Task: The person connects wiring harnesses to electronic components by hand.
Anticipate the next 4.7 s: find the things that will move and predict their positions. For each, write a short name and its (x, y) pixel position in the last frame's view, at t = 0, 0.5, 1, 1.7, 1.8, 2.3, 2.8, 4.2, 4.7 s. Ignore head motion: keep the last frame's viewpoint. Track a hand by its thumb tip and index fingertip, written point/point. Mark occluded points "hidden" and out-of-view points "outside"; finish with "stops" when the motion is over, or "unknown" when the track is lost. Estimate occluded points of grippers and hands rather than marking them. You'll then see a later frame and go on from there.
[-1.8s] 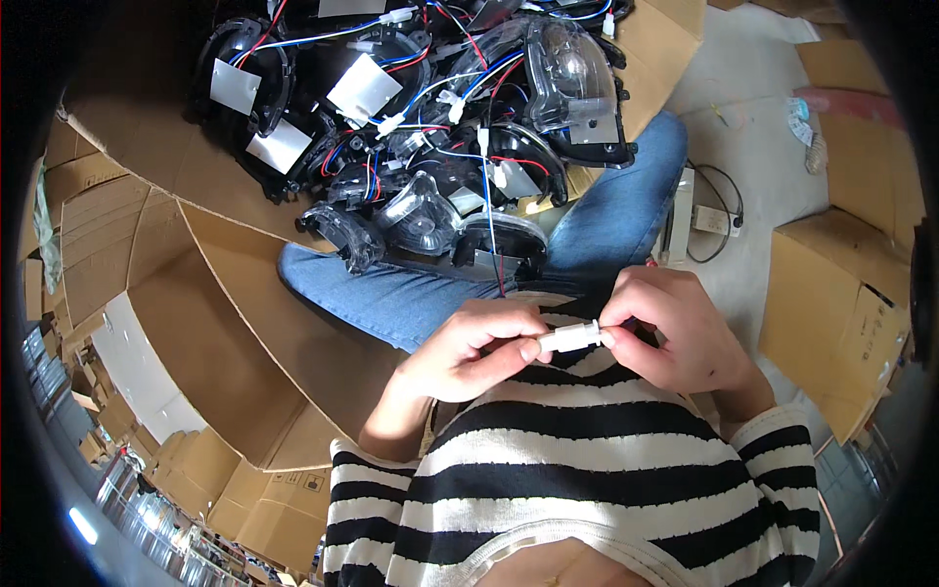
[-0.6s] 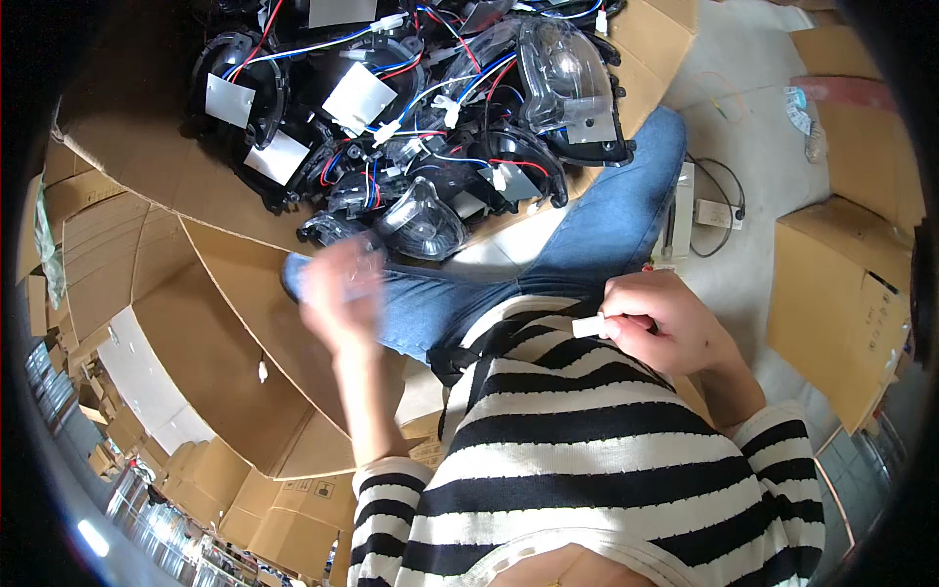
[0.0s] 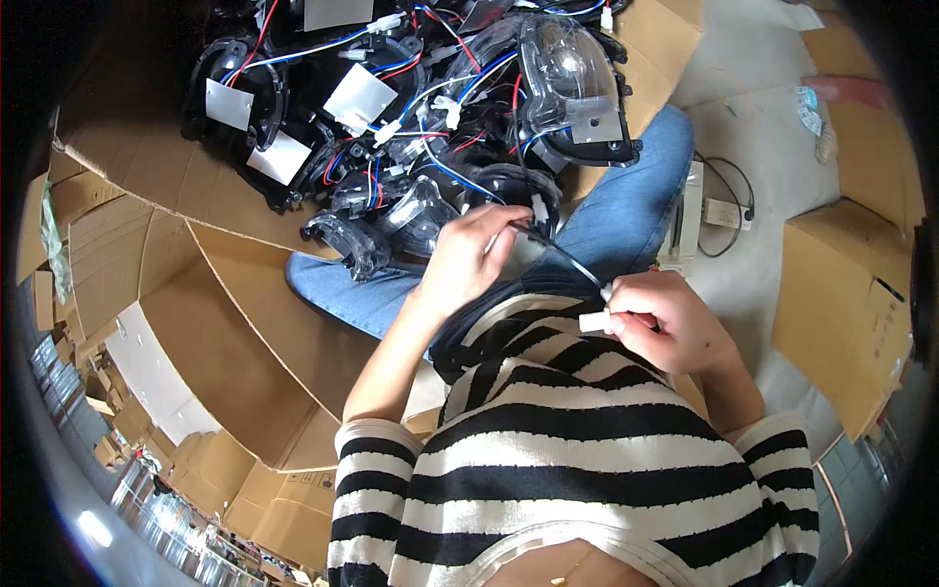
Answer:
white test plug with lead: (594, 323) (654, 281) (598, 352) (576, 359) (570, 355) (510, 233) (465, 196) hidden (553, 303)
black lamp with wiring harness: (518, 195) (466, 228) (478, 220) (500, 241) (500, 239) (484, 251) (434, 263) (439, 241) (434, 224)
left hand: (512, 230)/(527, 214) (508, 269)/(525, 229) (549, 330)/(563, 283) (535, 380)/(530, 377) (533, 380)/(529, 378) (542, 393)/(534, 394) (507, 355)/(510, 376) (499, 298)/(485, 273) (510, 302)/(500, 268)
right hand: (611, 325)/(616, 327) (670, 286)/(669, 296) (621, 347)/(624, 348) (598, 356)/(605, 351) (589, 357)/(600, 352) (533, 232)/(531, 235) (475, 205)/(475, 207) (503, 268)/(499, 280) (576, 300)/(572, 301)

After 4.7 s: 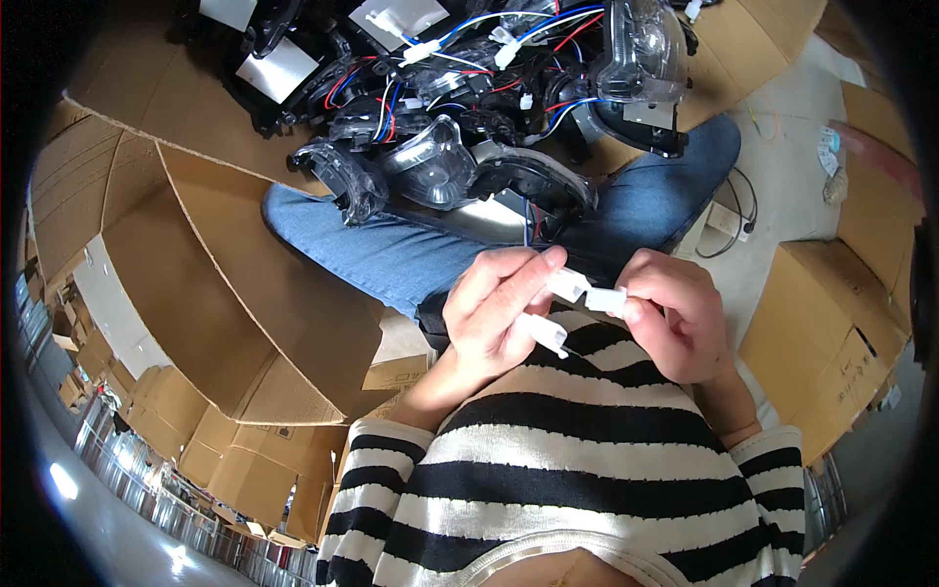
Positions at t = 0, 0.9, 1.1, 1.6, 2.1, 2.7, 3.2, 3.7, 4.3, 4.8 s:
white test plug with lead: (605, 301) (665, 301) (647, 306) (624, 294) (639, 292) (637, 294) (622, 324) (625, 335) (633, 291) (658, 374)
black lamp with wiring harness: (531, 191) (291, 310) (179, 302) hidden hidden hidden hidden hidden hidden hidden
black lamp with wiring harness: (643, 123) (643, 123) (643, 123) (643, 123) (643, 123) (621, 145) (517, 235) (540, 222) (516, 215) (513, 234)
left hand: (550, 287)/(556, 249) (158, 482)/(161, 471) (126, 447)/(128, 445) (180, 288)/(185, 282) (556, 97)/(583, 121) (550, 154)/(562, 158) (506, 262)/(525, 230) (540, 306)/(554, 286) (530, 293)/(541, 242) (517, 328)/(544, 297)
right hand: (632, 304)/(626, 304) (684, 306)/(674, 317) (663, 308)/(656, 318) (642, 294)/(638, 306) (653, 296)/(647, 306) (651, 300)/(648, 307) (644, 325)/(640, 332) (641, 341)/(640, 342) (651, 303)/(652, 308) (685, 379)/(682, 373)

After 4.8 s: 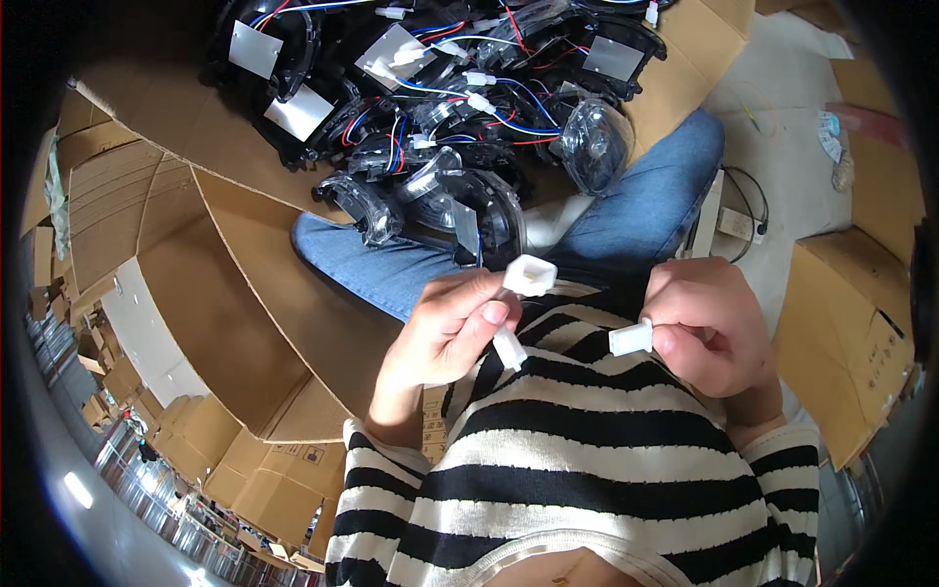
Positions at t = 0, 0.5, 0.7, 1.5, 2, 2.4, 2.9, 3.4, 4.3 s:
white test plug with lead: (631, 339) (613, 339) (617, 327) (646, 289) (612, 291) (608, 297) (615, 304) (614, 337) (628, 302)
black lamp with wiring harness: (478, 220) (499, 266) (497, 258) (248, 319) hidden hidden hidden hidden hidden
black lamp with wiring harness: (596, 145) (596, 145) (596, 145) (596, 145) (596, 145) (596, 145) (602, 153) (498, 224) (522, 214)
left hand: (501, 311)/(527, 285) (503, 362)/(524, 364) (495, 364)/(513, 368) (162, 458)/(142, 442) (220, 298)/(228, 285) (544, 129)/(547, 139) (587, 134)/(604, 151) (542, 223)/(564, 221) (543, 297)/(551, 275)
right hand: (658, 339)/(657, 337) (646, 331)/(654, 336) (650, 321)/(661, 326) (667, 287)/(669, 297) (631, 292)/(629, 297) (628, 301)/(628, 300) (637, 305)/(641, 309) (638, 334)/(640, 335) (645, 301)/(642, 325)

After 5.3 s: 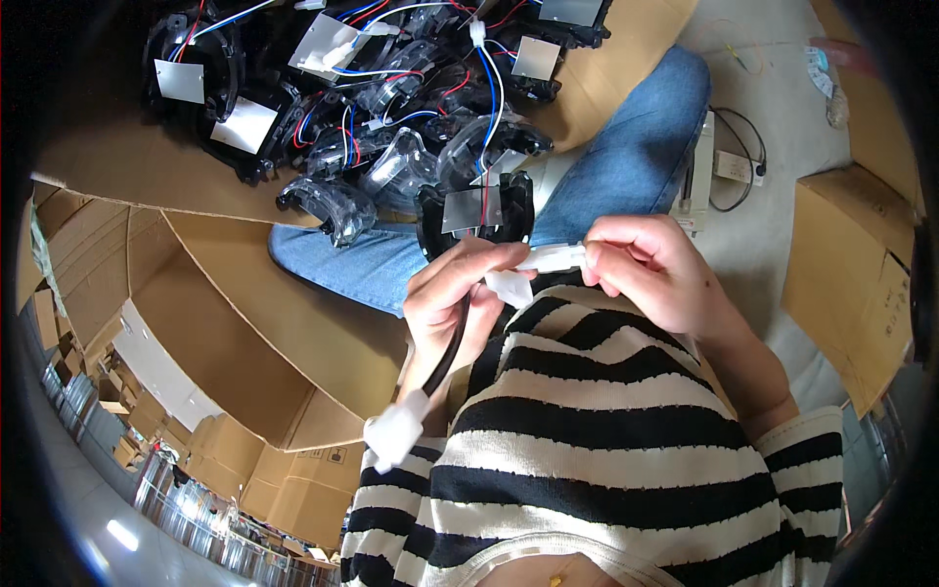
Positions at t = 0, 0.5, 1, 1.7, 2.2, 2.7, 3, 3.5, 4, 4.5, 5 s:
white test plug with lead: (569, 257) (589, 294) (570, 249) (541, 199) (522, 111) (509, 240) (548, 271) (592, 254) (603, 252) (518, 295) (537, 285)
black lamp with wiring harness: (475, 214) (476, 224) (476, 217) (499, 177) (506, 230) (525, 143) (523, 158) (508, 175) (504, 176) (506, 168) (497, 186)
left hand: (503, 278)/(520, 248) (529, 309)/(538, 285) (519, 261)/(521, 219) (492, 213)/(509, 170) (460, 204)/(489, 185) (501, 195)/(491, 159) (514, 224)/(523, 207) (525, 278)/(521, 269) (477, 236)/(481, 219) (485, 233)/(495, 209) (461, 225)/(490, 176)
right hand: (591, 255)/(594, 277) (624, 286)/(632, 291) (596, 251)/(599, 260) (562, 198)/(577, 221) (534, 116)/(525, 126) (527, 238)/(530, 241) (569, 263)/(564, 263) (618, 250)/(623, 249) (634, 246)/(637, 254) (539, 290)/(540, 283) (557, 287)/(559, 281)

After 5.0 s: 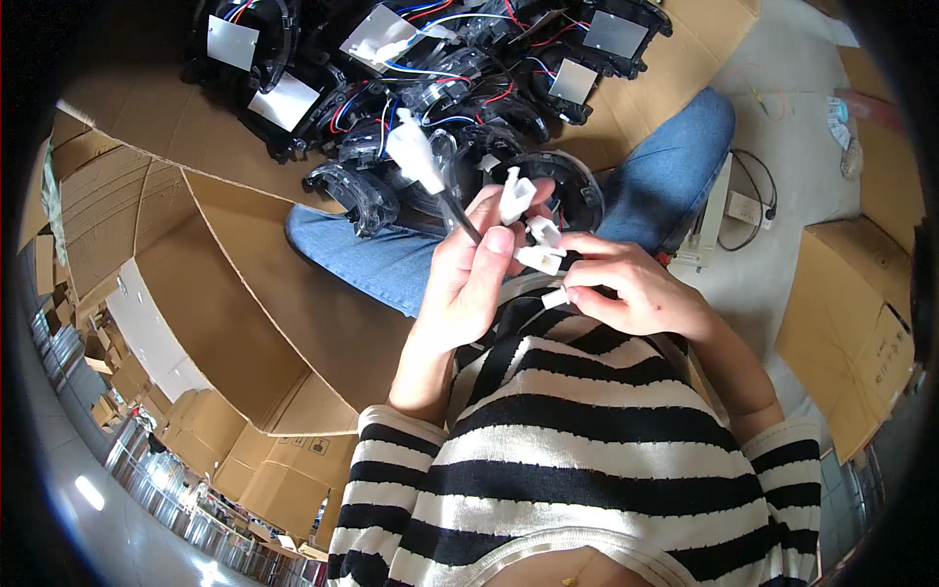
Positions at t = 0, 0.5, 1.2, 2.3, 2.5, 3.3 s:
white test plug with lead: (556, 298) (658, 345) (659, 344) (741, 314) (721, 317) (611, 323)
black lamp with wiring harness: (546, 198) (511, 208) (516, 214) (464, 254) (370, 297) hidden
left hand: (503, 230)/(532, 188) (553, 293)/(578, 241) (543, 286)/(566, 232) (549, 346)/(558, 276) (215, 503)/(164, 479) (235, 289)/(229, 283)
right hand: (575, 302)/(578, 297) (680, 331)/(674, 337) (683, 343)/(682, 348) (748, 323)/(741, 313) (728, 319)/(725, 319) (632, 318)/(632, 327)

